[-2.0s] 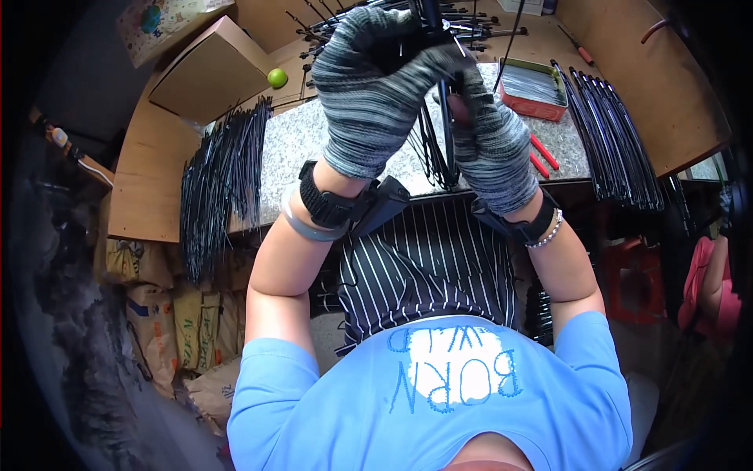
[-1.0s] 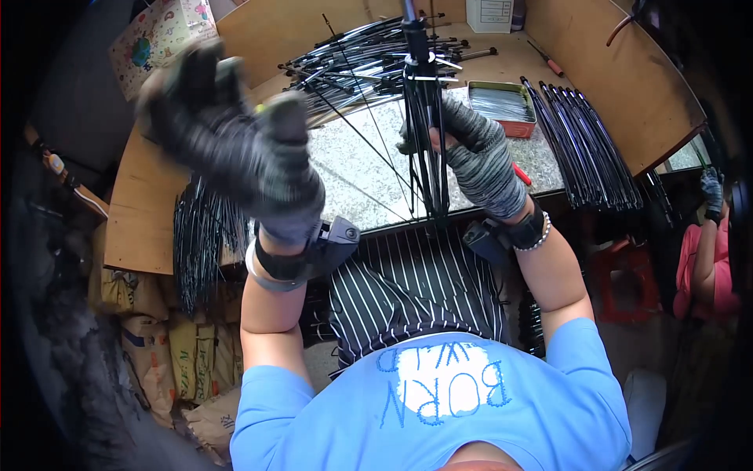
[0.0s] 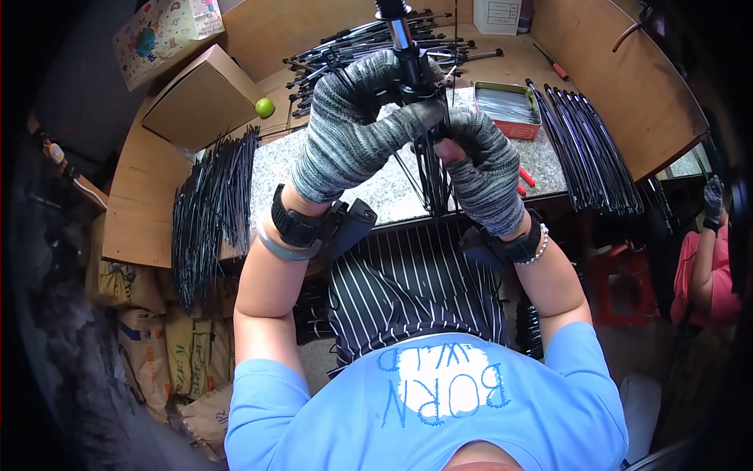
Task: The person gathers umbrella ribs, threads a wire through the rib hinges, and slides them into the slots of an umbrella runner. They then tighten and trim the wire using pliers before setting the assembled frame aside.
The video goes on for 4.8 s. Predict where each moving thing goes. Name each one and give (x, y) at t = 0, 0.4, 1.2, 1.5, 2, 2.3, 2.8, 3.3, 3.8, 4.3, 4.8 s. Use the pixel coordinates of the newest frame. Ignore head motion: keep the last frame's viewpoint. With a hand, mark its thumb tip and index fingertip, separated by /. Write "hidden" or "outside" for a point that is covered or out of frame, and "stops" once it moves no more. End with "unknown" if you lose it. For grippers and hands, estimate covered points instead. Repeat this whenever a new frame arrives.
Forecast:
black umbrella frame with shaft and runner: (421, 115) (433, 112) (417, 108) (429, 97) (412, 98) (411, 94) (412, 94) (408, 98) (409, 91) (419, 91) (421, 96)
left hand: (438, 119)/(438, 71) (435, 103)/(436, 49) (386, 95)/(375, 48) (398, 82)/(406, 41) (390, 87)/(380, 48) (394, 90)/(392, 50) (388, 88)/(384, 45) (390, 92)/(392, 46) (393, 109)/(383, 53) (419, 90)/(433, 53) (432, 105)/(433, 64)
right hand: (437, 145)/(438, 123) (439, 140)/(443, 116) (412, 146)/(417, 110) (422, 138)/(429, 97) (410, 142)/(420, 121) (406, 145)/(408, 120) (424, 132)/(415, 107) (413, 148)/(423, 128) (423, 159)/(421, 129) (430, 147)/(434, 128) (433, 148)/(439, 128)

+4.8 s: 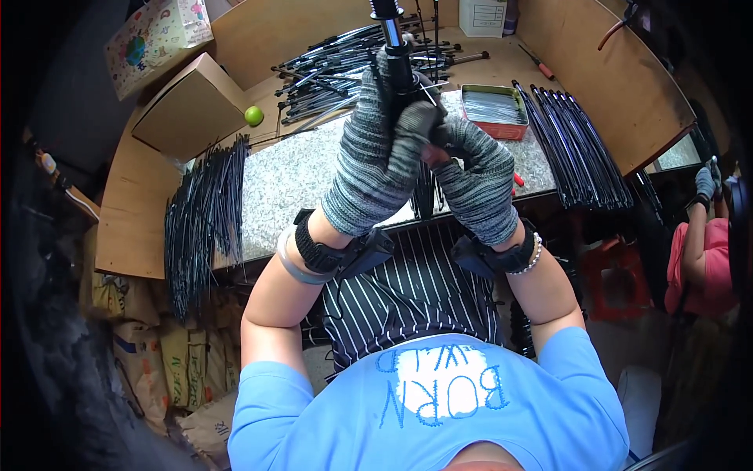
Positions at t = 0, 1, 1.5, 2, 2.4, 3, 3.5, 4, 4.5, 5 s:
black umbrella frame with shaft and runner: (408, 101) (380, 212) (341, 221) (358, 192) (362, 199) (360, 208) (368, 203) (363, 204) (372, 214) (327, 210)
red-handled pliers: (518, 181) (518, 181) (477, 147) (467, 200) (444, 208) (436, 251) (438, 249) (432, 234) (441, 231) (453, 175)
left hand: (420, 109)/(419, 69) (419, 204)/(418, 196) (381, 214)/(379, 182) (385, 192)/(384, 158) (389, 198)/(392, 163) (401, 206)/(398, 176) (399, 211)/(407, 179) (402, 206)/(401, 175) (394, 217)/(406, 180) (366, 215)/(372, 185)
right hand: (421, 151)/(426, 132) (418, 245)/(435, 168) (478, 174)/(493, 166) (495, 233)/(497, 203) (490, 243)/(497, 216) (479, 297)/(466, 262) (477, 303)/(456, 269) (469, 261)/(451, 229) (471, 254)/(469, 239) (465, 202)/(476, 176)

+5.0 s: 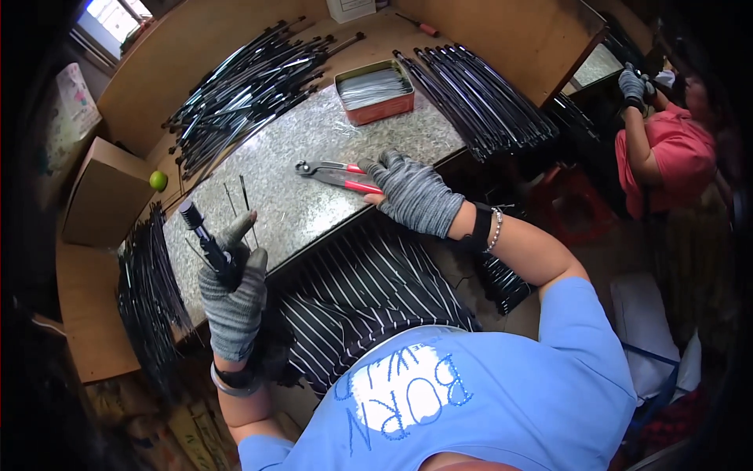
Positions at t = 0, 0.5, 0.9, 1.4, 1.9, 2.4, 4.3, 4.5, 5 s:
black umbrella frame with shaft and runner: (224, 265) (365, 246) (502, 74) hidden hidden hidden hidden hidden hidden
red-handled pliers: (341, 175) (348, 183) (348, 183) (348, 183) (355, 160) (364, 148) (372, 157) stops
bundle of black umbrella ribs: hidden hidden hidden hidden (131, 277) (129, 260) (253, 221) (250, 224) (239, 235)
left hand: (262, 254)/(256, 223) (418, 315)/(452, 296) (214, 257)/(209, 251) (140, 281)/(126, 292) (137, 268)/(130, 273) (139, 259)/(139, 259) (251, 284)/(263, 286) (280, 266)/(309, 275) (276, 283)/(300, 300)
right hand: (366, 197)/(369, 165) (390, 201)/(346, 245) (496, 90)/(492, 66) (529, 147)/(524, 119) (388, 182)/(379, 157) (388, 177)/(380, 148) (361, 211)/(332, 204) (330, 200)/(313, 190) (319, 204)/(305, 199)

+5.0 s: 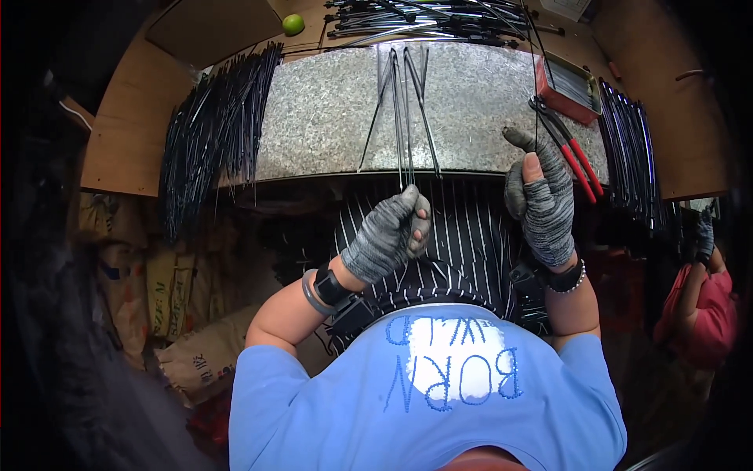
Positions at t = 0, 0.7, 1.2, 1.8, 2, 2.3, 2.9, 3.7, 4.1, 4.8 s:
bundle of black umbrella ribs: (402, 118) (468, 70) (426, 81) (376, 75) (409, 76) (416, 78) (434, 85) (443, 82) (441, 83) (477, 72)
left hand: (405, 187)/(423, 218) (432, 151)/(410, 105) (418, 6)/outside outside (404, 8)/outside unknown
right hand: (530, 151)/(505, 135) (493, 153)/(468, 142) (483, 187)/(454, 185) (519, 206)/(515, 189) (537, 198)/(543, 179) (525, 198)/(539, 184) (514, 197)/(509, 194) (488, 191)/(453, 182) (484, 193)/(452, 181) (501, 212)/(470, 185)

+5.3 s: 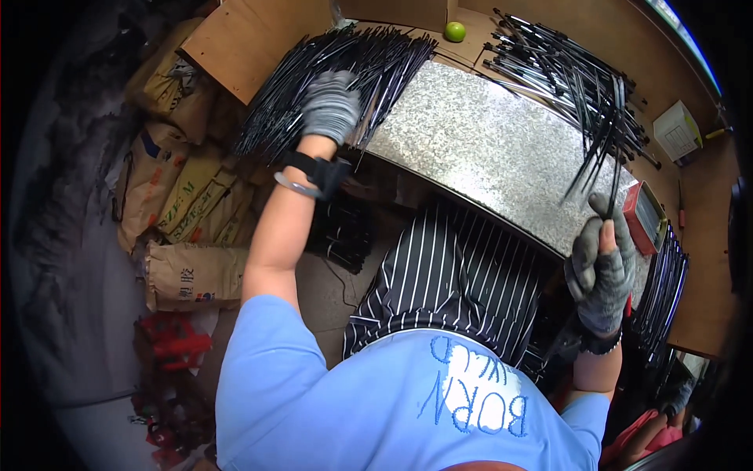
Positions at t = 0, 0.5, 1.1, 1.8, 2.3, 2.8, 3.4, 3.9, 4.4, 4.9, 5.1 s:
bundle of black umbrella ribs: (609, 147) (578, 125) (566, 133) (582, 110) (591, 128) (583, 143) (623, 168) (626, 193) (611, 232) (620, 199) (591, 222)
a few thin black umbrella ribs: hidden hidden (356, 136) (411, 134) (452, 180) (468, 197) (360, 129) hidden hidden hidden hidden
left hand: (362, 90)/(354, 77) (386, 86)/(389, 84) (366, 146)/(343, 145) (389, 194)/(392, 223) (490, 310)/(480, 330) (490, 336)/(477, 342) outside/(381, 465) (535, 336)/(532, 321) (624, 241)/(659, 149) (606, 158)/(604, 139) (633, 192)/(633, 193)
right hand: (613, 225)/(594, 195) (562, 175)/(549, 156) (560, 199)/(540, 178) (574, 168)/(558, 149) (574, 183)/(559, 166) (564, 201)/(544, 187) (606, 218)/(587, 199) (608, 256)/(590, 230) (589, 296)/(572, 274) (619, 278)/(602, 269) (562, 294)/(561, 284)

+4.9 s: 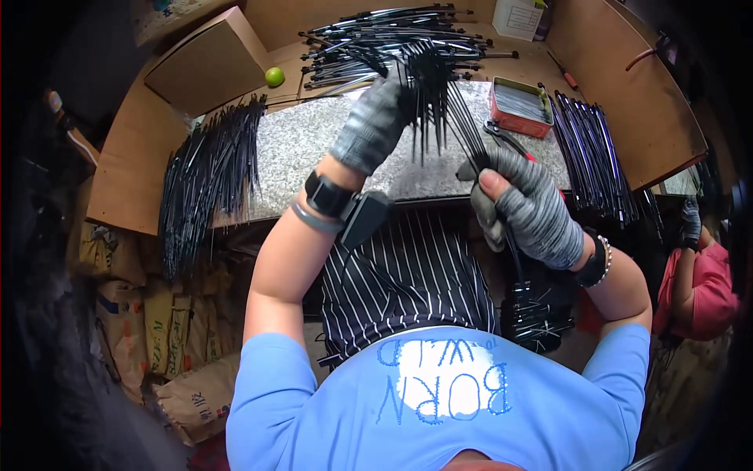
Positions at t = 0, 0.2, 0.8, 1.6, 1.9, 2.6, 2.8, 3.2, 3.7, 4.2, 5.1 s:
bundle of black umbrella ribs: (447, 112) (447, 151) (450, 158) (432, 154) (431, 153) (431, 155) (432, 155) (433, 156) (434, 158) (434, 159) (431, 172)
short silver wire: hidden hidden hidden hidden hidden (470, 150) (468, 152) (456, 154) (446, 158) (445, 159) (453, 222)
left hand: (418, 89)/(416, 74) (456, 96)/(464, 96) (454, 158)/(458, 139) (429, 172)/(466, 159) (435, 165)/(469, 151) (443, 160)/(469, 157) (448, 163)/(470, 158) (446, 165)/(470, 160) (436, 168)/(470, 163) (443, 176)/(467, 167) (437, 220)/(453, 170)
right hand: (485, 180)/(464, 185) (476, 230)/(470, 221) (454, 160)/(454, 146) (523, 111)/(527, 104) (522, 107)/(528, 101) (492, 161)/(484, 146) (489, 164)/(483, 148) (487, 160)/(473, 145) (476, 166)/(466, 147) (477, 169)/(466, 151) (505, 131)/(504, 124)

